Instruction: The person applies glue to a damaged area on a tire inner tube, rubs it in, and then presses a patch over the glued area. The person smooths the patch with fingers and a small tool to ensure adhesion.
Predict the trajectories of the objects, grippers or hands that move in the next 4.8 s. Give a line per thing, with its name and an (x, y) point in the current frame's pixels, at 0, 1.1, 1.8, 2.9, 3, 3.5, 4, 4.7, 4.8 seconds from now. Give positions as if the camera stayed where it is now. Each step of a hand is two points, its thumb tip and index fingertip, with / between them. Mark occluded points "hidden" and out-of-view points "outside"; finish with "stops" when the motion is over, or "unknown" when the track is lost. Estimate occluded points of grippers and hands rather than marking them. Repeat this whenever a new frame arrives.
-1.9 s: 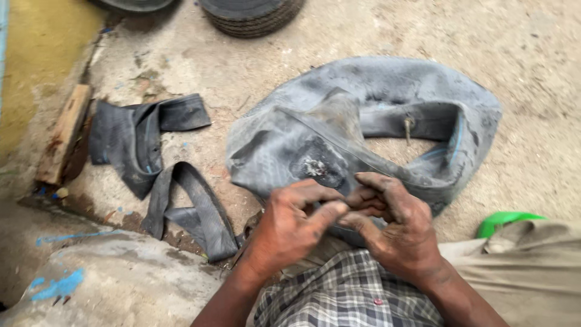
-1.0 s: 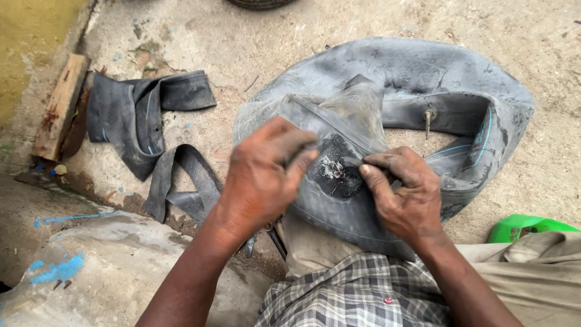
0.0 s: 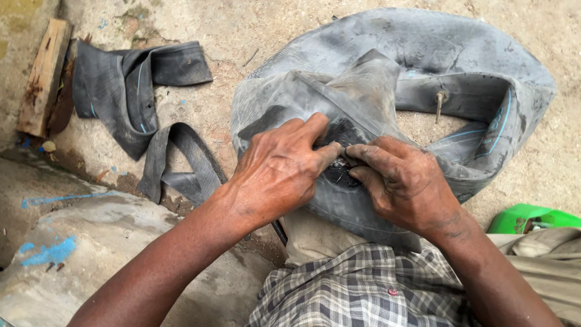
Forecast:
large gray inner tube: (383, 127) (378, 127) (379, 126) (377, 130) (375, 128) (376, 123) (377, 121) (370, 125) (376, 129)
left hand: (310, 157)/(333, 148) (336, 152)/(319, 160) (338, 147)/(328, 146) (321, 132)/(321, 123) (323, 134)/(320, 119) (327, 144)/(323, 94) (327, 143)/(326, 104) (325, 145)/(323, 91) (330, 142)/(327, 88)
right hand: (355, 172)/(349, 153) (359, 168)/(357, 157) (351, 185)/(348, 162) (346, 158)/(375, 80) (345, 159)/(374, 79) (347, 164)/(374, 85) (346, 162)/(375, 85) (343, 152)/(371, 77) (345, 155)/(368, 79)

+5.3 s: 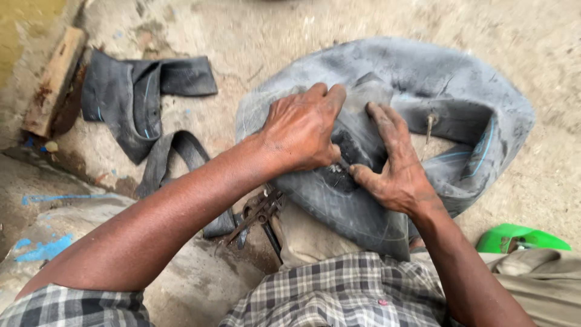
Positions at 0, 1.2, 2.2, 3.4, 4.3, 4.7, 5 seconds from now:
large gray inner tube: (372, 145) (376, 148) (367, 147) (374, 151) (386, 147) stops
small dark rubber patch strip: hidden hidden (333, 155) (337, 160) (342, 167) (345, 171) (345, 171)
small dark rubber patch strip: hidden hidden hidden hidden (350, 194) (356, 231) (346, 228)
left hand: (329, 151)/(332, 101) (338, 159)/(336, 110) (320, 149)/(320, 123) (327, 119)/(324, 111) (311, 166)/(362, 134) (356, 234)/(353, 225) (348, 211)/(344, 206)
right hand: (351, 173)/(370, 102) (356, 176)/(373, 107) (337, 165)/(363, 99) (341, 163)/(368, 102) (359, 201)/(361, 189) (359, 237)/(356, 225) (361, 248)/(357, 240)

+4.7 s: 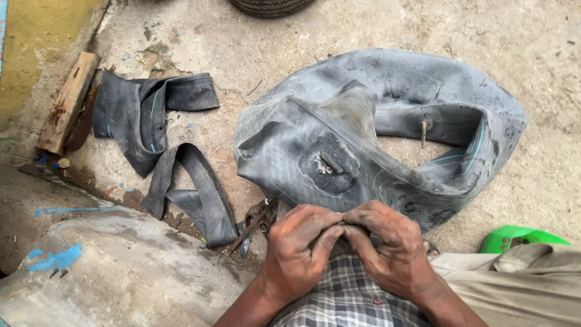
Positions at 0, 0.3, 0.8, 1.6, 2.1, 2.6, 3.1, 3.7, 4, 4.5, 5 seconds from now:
large gray inner tube: (368, 143) (368, 143) (368, 143) (367, 143) (369, 141) (365, 141) (366, 143) (365, 143) (364, 141) (351, 148) (355, 146)
small dark rubber patch strip: (343, 223) (335, 221) (355, 176) (332, 176) (327, 178) (327, 178) (327, 178) (329, 177) hidden hidden hidden
left hand: (342, 225)/(340, 216) (331, 201)/(327, 196) (283, 168)/(283, 152) (326, 204)/(324, 173) (321, 211)/(317, 175) (328, 221)/(327, 182) (329, 231)/(330, 187) (334, 233)/(328, 187) (336, 231)/(324, 180) (345, 235)/(328, 180) (347, 231)/(334, 179)
right hand: (347, 230)/(344, 218) (349, 240)/(345, 233) (363, 191)/(361, 181) (334, 183)/(338, 176) (331, 190)/(338, 184) (339, 192)/(345, 189) (344, 187)/(345, 178) (342, 192)/(338, 180) (342, 173)/(339, 164) (333, 169)/(337, 99) (335, 168)/(339, 109)

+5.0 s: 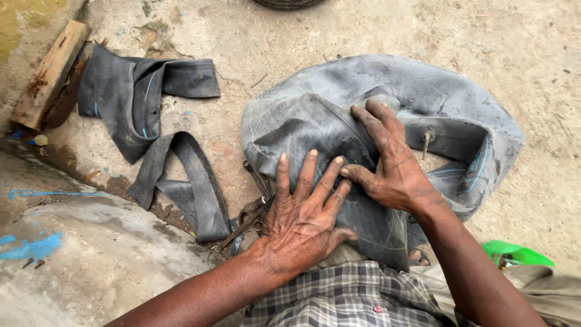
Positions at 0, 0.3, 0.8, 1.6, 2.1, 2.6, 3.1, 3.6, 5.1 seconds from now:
large gray inner tube: (368, 153) (375, 153) (381, 154) (380, 155) (384, 155) (384, 155) (386, 152) (386, 149) (383, 162)
left hand: (354, 238)/(344, 184) (353, 238)/(344, 178) (345, 235)/(341, 178) (339, 231)/(335, 171) (344, 236)/(342, 168) (339, 202)/(337, 170) (335, 168)/(340, 169) (332, 172)/(343, 171) (334, 176)/(333, 166)
right hand: (344, 173)/(356, 113) (349, 174)/(358, 117) (366, 204)/(355, 183) (356, 205)/(345, 179) (367, 200)/(355, 180) (357, 201)/(348, 178) (348, 196)/(348, 182) (348, 185)/(352, 178) (405, 185)/(409, 168)

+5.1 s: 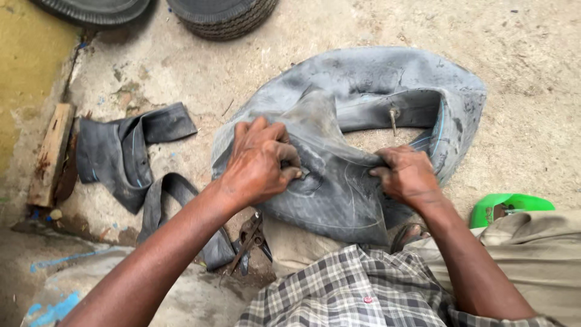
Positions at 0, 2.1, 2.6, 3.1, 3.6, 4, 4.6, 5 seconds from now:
large gray inner tube: (343, 150) hidden hidden hidden (349, 125) (332, 119) (321, 121) (318, 119)
yellow-handled scissors: hidden (540, 312) outside outside outside (426, 185) (412, 185) (412, 182)
right hand: (374, 165)/(374, 148) (532, 288)/(555, 296) (543, 298)/(562, 304) outside outside (399, 185)/(384, 163) (381, 194)/(357, 173) (383, 195)/(353, 175)

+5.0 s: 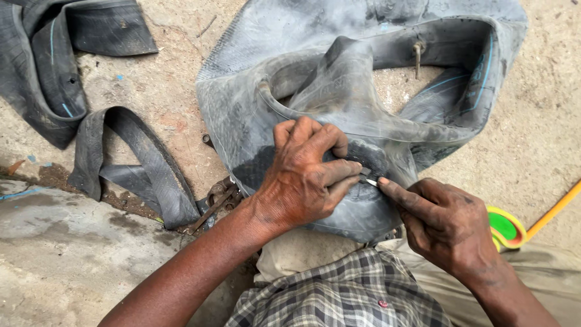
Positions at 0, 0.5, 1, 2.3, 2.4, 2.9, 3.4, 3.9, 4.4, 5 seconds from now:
large gray inner tube: (359, 100) (359, 104) (362, 99) (387, 112) (389, 113) (384, 115) (384, 111) (389, 115) (390, 113) (387, 117)
yellow-handled scissors: (449, 212) (449, 216) (445, 215) (428, 215) (426, 214) (423, 218) (420, 200) (419, 208) (416, 204) (423, 213)
left hand: (356, 183)/(355, 174) (358, 179)/(356, 175) (359, 180)/(354, 176) (349, 173)/(347, 166) (349, 171)/(346, 165) (342, 173)/(339, 169) (345, 170)/(339, 166) (343, 170)/(339, 165) (343, 169)/(339, 163) (347, 174)/(344, 169)
right hand: (404, 209)/(380, 182) (409, 209)/(387, 184) (396, 214)/(375, 181) (378, 199)/(368, 175) (385, 199)/(377, 176) (375, 203)/(354, 169) (378, 191)/(366, 167) (373, 194)/(354, 161) (374, 192)/(361, 170) (376, 202)/(356, 170)

